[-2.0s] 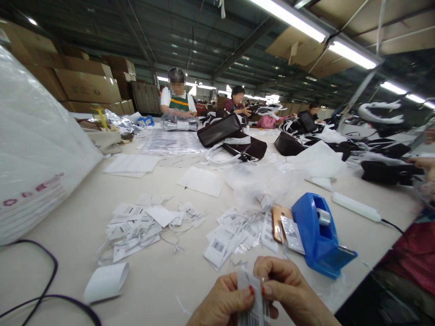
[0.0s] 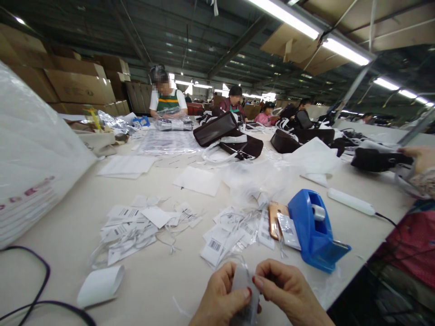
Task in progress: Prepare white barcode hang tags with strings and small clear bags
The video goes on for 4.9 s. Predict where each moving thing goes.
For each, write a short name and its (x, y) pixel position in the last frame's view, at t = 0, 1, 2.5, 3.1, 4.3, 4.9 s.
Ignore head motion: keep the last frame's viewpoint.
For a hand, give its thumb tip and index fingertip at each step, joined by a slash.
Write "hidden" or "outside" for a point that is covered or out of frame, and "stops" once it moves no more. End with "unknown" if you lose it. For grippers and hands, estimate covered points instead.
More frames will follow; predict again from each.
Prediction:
white barcode hang tag in a small clear bag: (244, 297) hidden (251, 296) (252, 311) (259, 311) (253, 305)
right hand: (251, 276)/(257, 289) (351, 234)/(346, 238) (326, 284)/(325, 294) (268, 296)/(272, 304) (281, 321)/(267, 303) (257, 320)/(252, 305)

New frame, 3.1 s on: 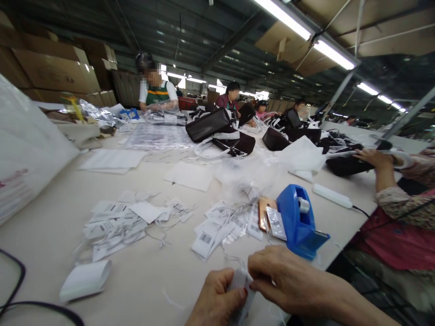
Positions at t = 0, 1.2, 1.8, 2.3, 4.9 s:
white barcode hang tag in a small clear bag: (241, 297) (246, 296) (241, 292) (230, 284) (216, 229)
left hand: (251, 289)/(250, 294) (256, 308)/(264, 314) unknown
right hand: (255, 283)/(259, 289) (266, 303)/(255, 288) (245, 305)/(240, 291) (237, 291)/(234, 279) (233, 231)/(229, 230)

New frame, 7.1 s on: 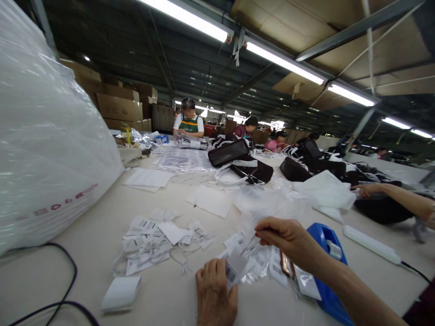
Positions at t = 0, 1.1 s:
white barcode hang tag with string: (235, 267) (249, 304)
left hand: (229, 286)/(228, 264) (258, 309)/(266, 296)
right hand: (258, 233)/(255, 236) (275, 219)/(274, 221)

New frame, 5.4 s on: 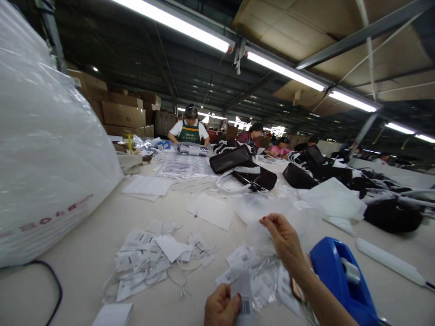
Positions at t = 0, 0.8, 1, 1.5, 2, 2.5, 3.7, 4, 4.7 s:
white barcode hang tag with string: (241, 296) (253, 322) outside outside outside outside outside outside outside
small clear plastic bag: (262, 237) (282, 292) outside outside outside outside outside outside outside
left hand: (242, 294)/(237, 300) (257, 310)/(255, 307) outside/(264, 324) outside outside outside outside outside outside
right hand: (264, 218)/(263, 222) (296, 281)/(282, 295) outside/(273, 323) outside outside outside outside outside outside

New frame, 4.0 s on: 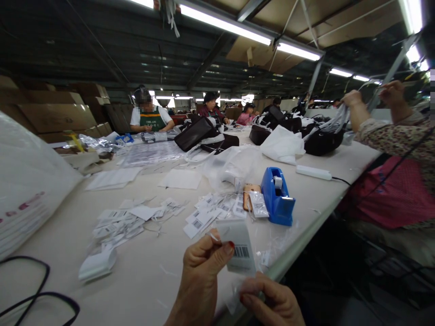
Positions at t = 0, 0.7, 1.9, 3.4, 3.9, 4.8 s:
white barcode hang tag with string: (237, 247) (229, 245) (252, 266) (253, 253) stops
small clear plastic bag: (237, 296) (242, 296) (246, 292) (249, 288) (251, 292) (252, 293)
left hand: (235, 244)/(233, 240) (230, 243)/(225, 245) (248, 263)/(253, 267) (253, 246)/(256, 256) (254, 247)/(259, 255) (254, 249)/(254, 260)
right hand: (244, 297)/(241, 304) (248, 299)/(248, 309) (247, 291)/(245, 299) (249, 288)/(247, 296) (249, 288)/(244, 281) (252, 288)/(245, 277)

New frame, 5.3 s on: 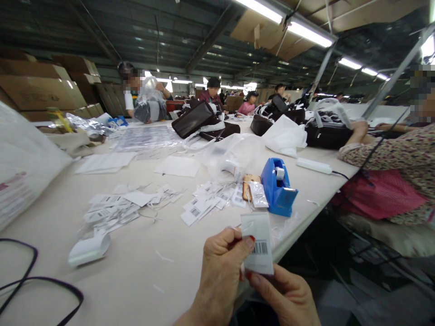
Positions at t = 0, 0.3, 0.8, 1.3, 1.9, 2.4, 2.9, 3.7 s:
white barcode hang tag with string: (257, 244) (257, 246) (256, 248) (256, 253) (252, 269) (254, 282) (254, 282) (256, 291)
small clear plastic bag: (254, 282) (256, 284) (260, 288) (259, 282) (257, 290) (256, 291) (256, 288) (257, 294)
left hand: (255, 237)/(255, 248) (256, 240)/(256, 251) (255, 245)/(255, 254) (257, 248)/(255, 257) (248, 242)/(246, 239) (247, 252)/(248, 258) (247, 256)/(248, 261) (246, 267)/(251, 258)
right hand: (250, 276)/(244, 263) (253, 275)/(248, 258) (253, 269)/(247, 257) (254, 266)/(249, 252) (249, 272)/(244, 273) (248, 269)/(245, 276) (248, 261)/(247, 263) (252, 256)/(252, 260)

